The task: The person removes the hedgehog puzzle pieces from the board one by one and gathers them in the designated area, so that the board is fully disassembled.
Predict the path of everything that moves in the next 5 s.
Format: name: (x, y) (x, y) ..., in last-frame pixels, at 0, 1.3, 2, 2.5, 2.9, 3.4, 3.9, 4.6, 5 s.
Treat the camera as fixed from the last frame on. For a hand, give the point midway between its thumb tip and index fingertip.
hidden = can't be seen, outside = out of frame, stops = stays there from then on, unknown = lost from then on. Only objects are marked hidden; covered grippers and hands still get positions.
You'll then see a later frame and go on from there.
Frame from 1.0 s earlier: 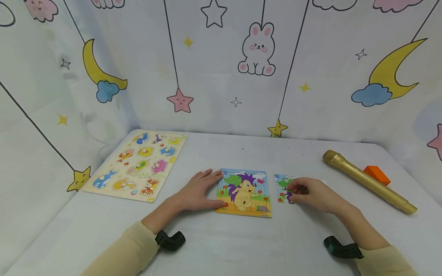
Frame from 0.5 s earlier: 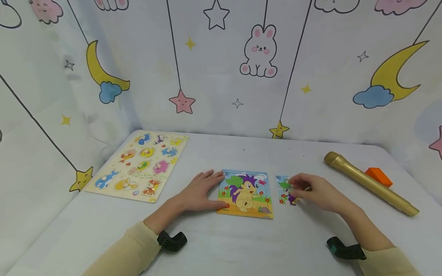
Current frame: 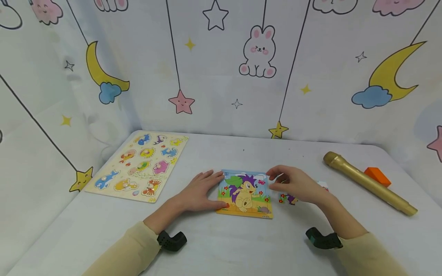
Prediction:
puzzle piece with hedgehog face and chest: (245, 191) (244, 191) (244, 190) (245, 189) (247, 186) (265, 174) (299, 190) (307, 197) (307, 198)
right hand: (270, 183) (246, 195) (248, 189) (246, 184) (248, 180) (269, 166) (300, 180) (307, 191) (306, 193)

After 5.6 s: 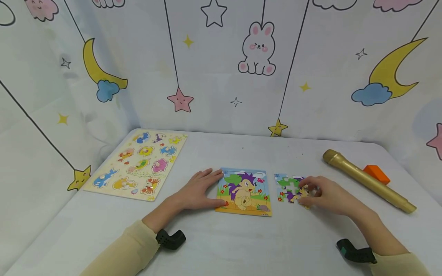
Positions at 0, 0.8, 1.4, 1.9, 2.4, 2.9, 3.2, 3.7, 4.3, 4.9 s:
right hand: (301, 196) (301, 199) (290, 188) (264, 184) (257, 191) (255, 193) (255, 191) (257, 187) (258, 187) (262, 185)

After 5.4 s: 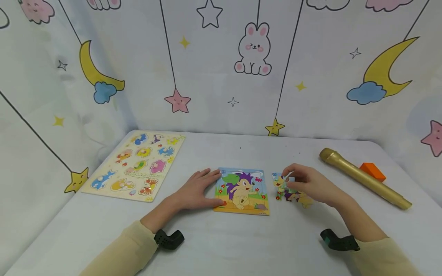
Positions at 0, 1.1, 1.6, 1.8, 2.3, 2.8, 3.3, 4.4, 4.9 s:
puzzle piece with hedgehog snout and flower: (282, 183) (322, 198) stops
right hand: (286, 181) (322, 194) (322, 195) (321, 195) (322, 196) (323, 194) (301, 183) (231, 196) (228, 198)

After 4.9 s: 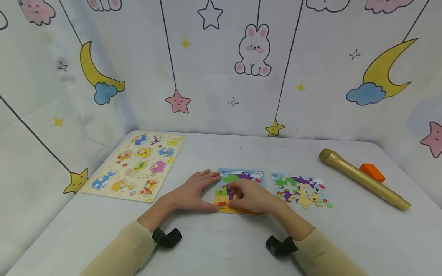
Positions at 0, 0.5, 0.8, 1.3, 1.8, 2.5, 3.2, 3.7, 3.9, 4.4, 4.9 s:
corner puzzle piece with red apples: (223, 202) (223, 202) (223, 200) (224, 198) (234, 189) (275, 201) (288, 213) stops
right hand: (228, 198) (228, 199) (228, 196) (227, 192) (239, 180) (276, 193) (287, 205) stops

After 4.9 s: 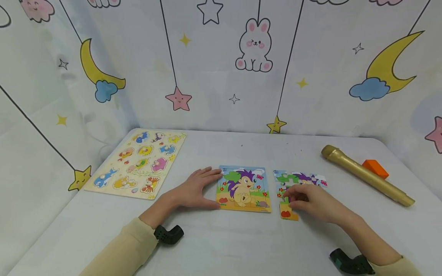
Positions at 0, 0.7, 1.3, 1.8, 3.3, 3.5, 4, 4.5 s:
right hand: (288, 203) (288, 204) (287, 202) (273, 194) (245, 199) (245, 200) (247, 197) (250, 190)

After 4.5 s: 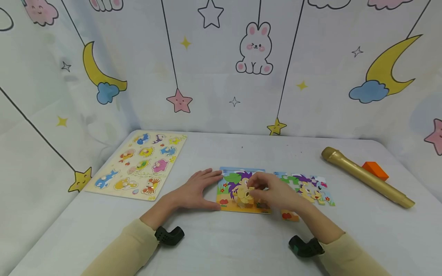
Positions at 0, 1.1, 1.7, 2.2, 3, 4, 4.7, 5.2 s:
puzzle piece with hedgehog belly and feet: (245, 195) (297, 196) (312, 213) (311, 214) (310, 214) (307, 219) stops
right hand: (250, 191) (302, 191) (316, 208) (315, 210) (315, 212) (279, 190) (257, 193) (256, 201)

